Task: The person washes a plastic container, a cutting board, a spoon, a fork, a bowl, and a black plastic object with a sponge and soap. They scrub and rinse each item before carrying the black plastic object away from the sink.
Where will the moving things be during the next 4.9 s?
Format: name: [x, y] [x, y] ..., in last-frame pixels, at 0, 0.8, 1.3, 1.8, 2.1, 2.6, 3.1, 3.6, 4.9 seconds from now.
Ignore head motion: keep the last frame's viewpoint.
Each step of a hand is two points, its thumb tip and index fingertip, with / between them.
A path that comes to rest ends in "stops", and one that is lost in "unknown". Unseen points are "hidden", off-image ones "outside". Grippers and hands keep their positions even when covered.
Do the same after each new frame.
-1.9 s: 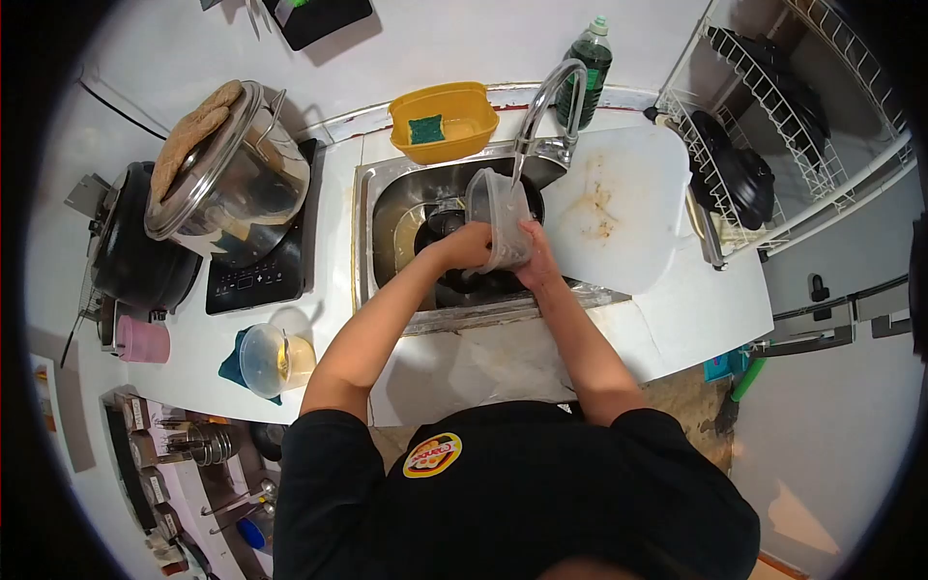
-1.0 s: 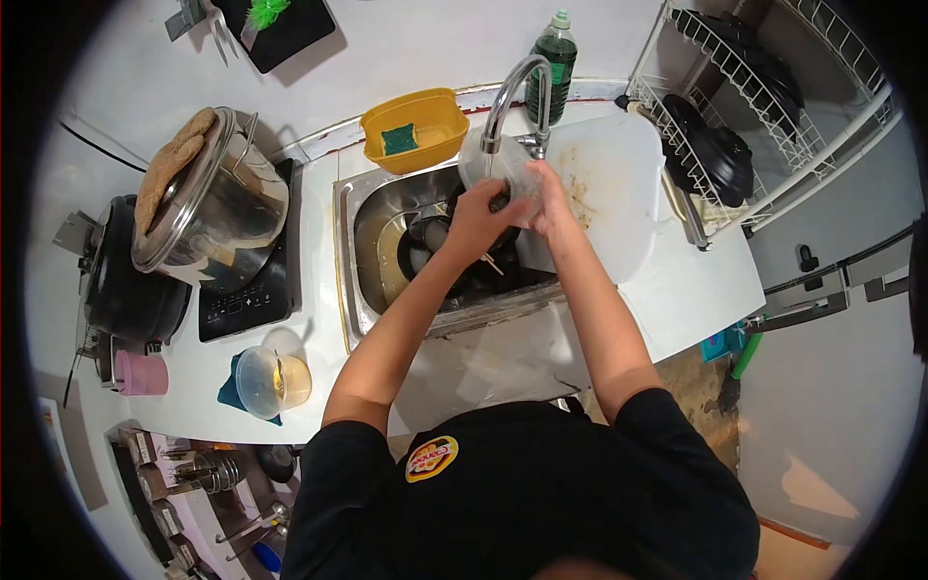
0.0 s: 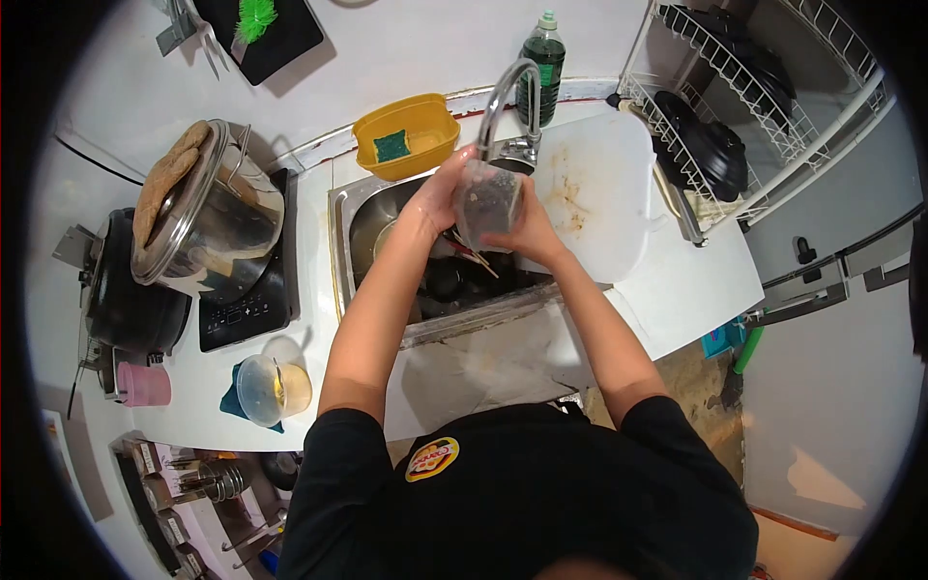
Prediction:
clear plastic container: [489, 206] [488, 219] [494, 226] [485, 224] [501, 211] [488, 203] [492, 187] [492, 203] [486, 204]
yellow and green sponge: [390, 146] [390, 146] [390, 146] [390, 146] [390, 146] [390, 146] [390, 146] [401, 142] [496, 189]
steel wool scrubber: hidden hidden hidden [496, 215] [489, 221] [477, 231] [467, 240] [442, 253] [442, 253]
left hand: [471, 141]/[499, 165] [453, 176]/[491, 210] [478, 174]/[490, 191] [502, 214]/[505, 200] [506, 246]/[504, 238] [485, 170]/[502, 172] [469, 217]/[469, 226] [408, 148]/[397, 145] [494, 187]/[488, 183]
right hand: [486, 238]/[509, 177] [490, 227]/[503, 185] [492, 231]/[498, 199] [517, 200]/[480, 210] [529, 193]/[501, 198] [506, 185]/[485, 184] [493, 168]/[509, 137] [528, 177]/[494, 190] [514, 175]/[482, 184]

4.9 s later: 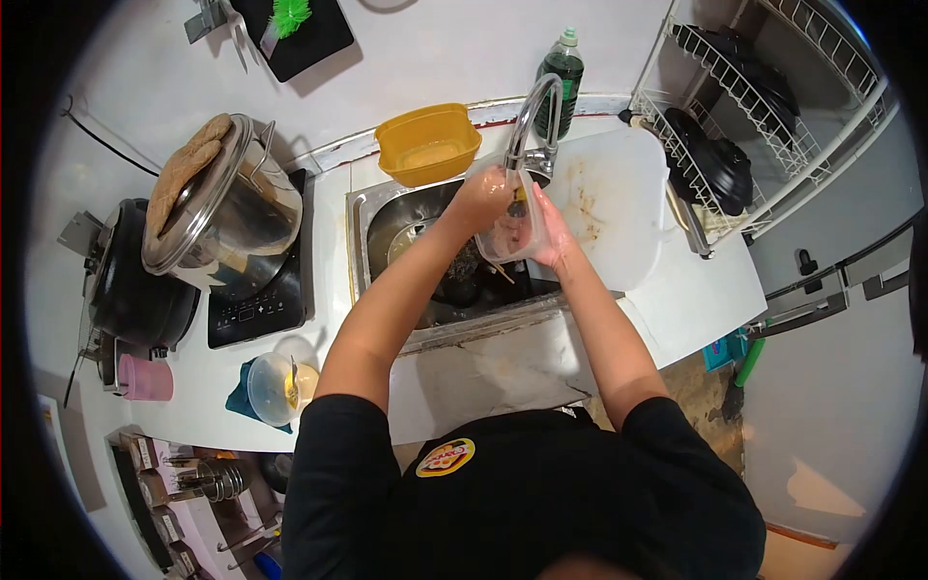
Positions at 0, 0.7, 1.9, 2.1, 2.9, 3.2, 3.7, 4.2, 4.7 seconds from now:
clear plastic container: [508, 212] [509, 225] [510, 207] [483, 203] [495, 212] [494, 213] [519, 220] [519, 219] [521, 229]
yellow and green sponge: [518, 197] [489, 186] [461, 172] [546, 185] [462, 190] [490, 208] [535, 207] [530, 210] [525, 229]
left hand: [516, 196]/[510, 192] [485, 159]/[508, 162] [479, 177]/[469, 162] [539, 196]/[529, 191] [447, 162]/[464, 168] [481, 183]/[498, 186] [534, 212]/[529, 207] [523, 216]/[516, 208] [523, 220]/[518, 214]
right hand: [536, 185]/[503, 193] [518, 194]/[521, 178] [556, 178]/[549, 201] [549, 175]/[542, 206] [520, 201]/[533, 179] [497, 245]/[525, 175] [558, 206]/[516, 199] [560, 211]/[522, 211] [552, 221]/[520, 230]

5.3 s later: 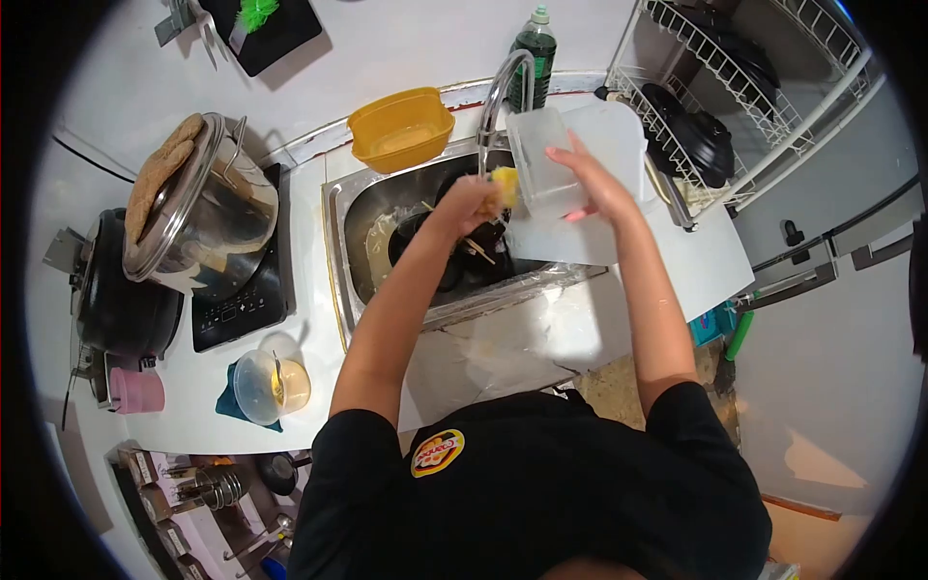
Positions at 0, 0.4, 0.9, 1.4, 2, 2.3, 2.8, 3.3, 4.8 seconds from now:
clear plastic container: [547, 162] [481, 198] [461, 195] [464, 202] [477, 196] [489, 202] [481, 223] [473, 221] [476, 185]
yellow and green sponge: [503, 187] [462, 128] [455, 189] [453, 199] [474, 192] [481, 195] [479, 220] [472, 221] [488, 191]
green dish soap bottle: [532, 64] [532, 64] [532, 64] [525, 55] outside [585, 8] [553, 56] [555, 64] [560, 98]
left hand: [498, 185]/[506, 181] [459, 97]/[463, 114] [439, 193]/[460, 186] [446, 204]/[447, 196] [465, 194]/[471, 187] [473, 198]/[472, 188] [469, 230]/[438, 205] [461, 234]/[431, 202] [460, 187]/[471, 173]
right hand: [553, 149]/[564, 142] [515, 200]/[479, 204] [526, 112]/[523, 133] [511, 64]/[539, 48] [572, 10]/outside [578, 31]/[538, 29] [540, 89]/[514, 85] [555, 91]/[542, 92] [598, 103]/[576, 83]

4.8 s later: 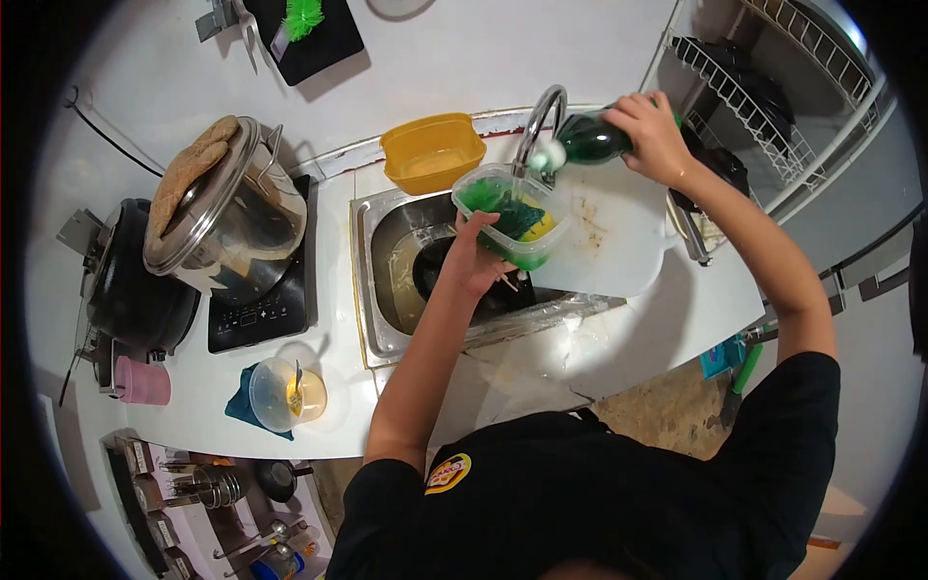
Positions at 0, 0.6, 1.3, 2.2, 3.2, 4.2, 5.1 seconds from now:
clear plastic container: [509, 215] [442, 136] [446, 155] [406, 154] [374, 181] [494, 197] [494, 210]
yellow and green sponge: [521, 220] [448, 122] [450, 144] [427, 166] [451, 150] [448, 147] [457, 135]
green dish soap bottle: [597, 138] [597, 62] [579, 98] stops
yellow plastic tub: [432, 152] [432, 152] [432, 152] [443, 198] [446, 152] stops
left hand: [495, 215]/[504, 202] [435, 123]/[414, 127] [430, 148]/[431, 152] [410, 161]/[370, 121] [356, 186]/[359, 187] [469, 184]/[478, 185] [456, 128]/[438, 138]
right hand: [628, 141]/[609, 122] [588, 54]/[604, 49] [575, 103]/[597, 107] [482, 178]/[478, 171] [480, 146]/[466, 137] [537, 171]/[508, 168] [524, 190]/[491, 189]

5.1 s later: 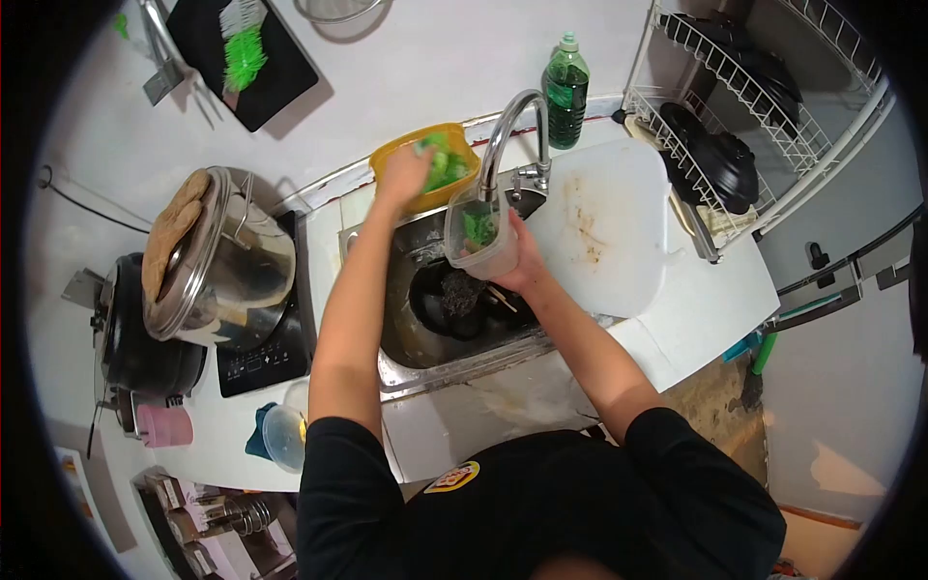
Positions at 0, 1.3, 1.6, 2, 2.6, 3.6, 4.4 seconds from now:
clear plastic container: [481, 235] [477, 257] [468, 263] [492, 269] [492, 276] [362, 267] [330, 227]
yellow and green sponge: [434, 157] [462, 268] [415, 269] [483, 256] [452, 242] [405, 314] [393, 181]
left hand: [432, 149]/[415, 161] [461, 252]/[476, 243] [408, 238]/[429, 237] [478, 249]/[471, 240] [440, 217]/[437, 231] [363, 300]/[384, 284] [389, 170]/[389, 154]
right hand: [511, 209]/[476, 211] [499, 221]/[479, 242] [518, 234]/[503, 246] [529, 219]/[519, 254] [543, 227]/[530, 264] [359, 272]/[368, 276] [623, 166]/[637, 139]

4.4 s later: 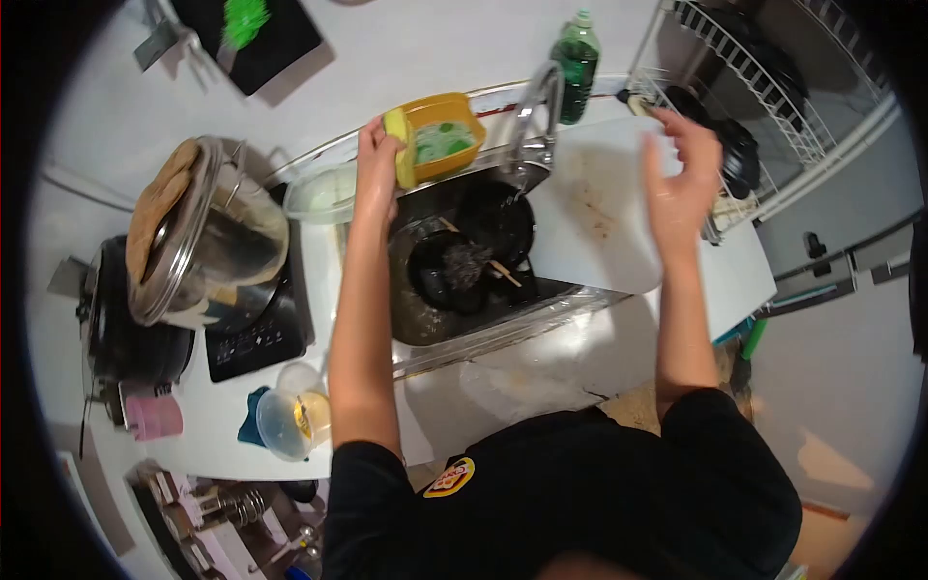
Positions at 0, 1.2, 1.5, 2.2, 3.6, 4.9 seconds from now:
yellow and green sponge: [400, 146] [665, 272] [482, 202] [582, 245] hidden [476, 256]
white cutting board: [597, 206] [561, 259] [541, 306] [500, 274] [515, 298] [591, 271]
left hand: [396, 134]/[395, 119] [659, 260]/[645, 248] [485, 191]/[478, 197] [558, 229]/[552, 233] [472, 213]/[466, 219] [470, 243]/[459, 255]
right hand: [650, 140]/[666, 114] [655, 312]/[642, 254] [628, 354]/[609, 294] [579, 306]/[562, 258] [593, 349]/[576, 292] [681, 329]/[668, 297]

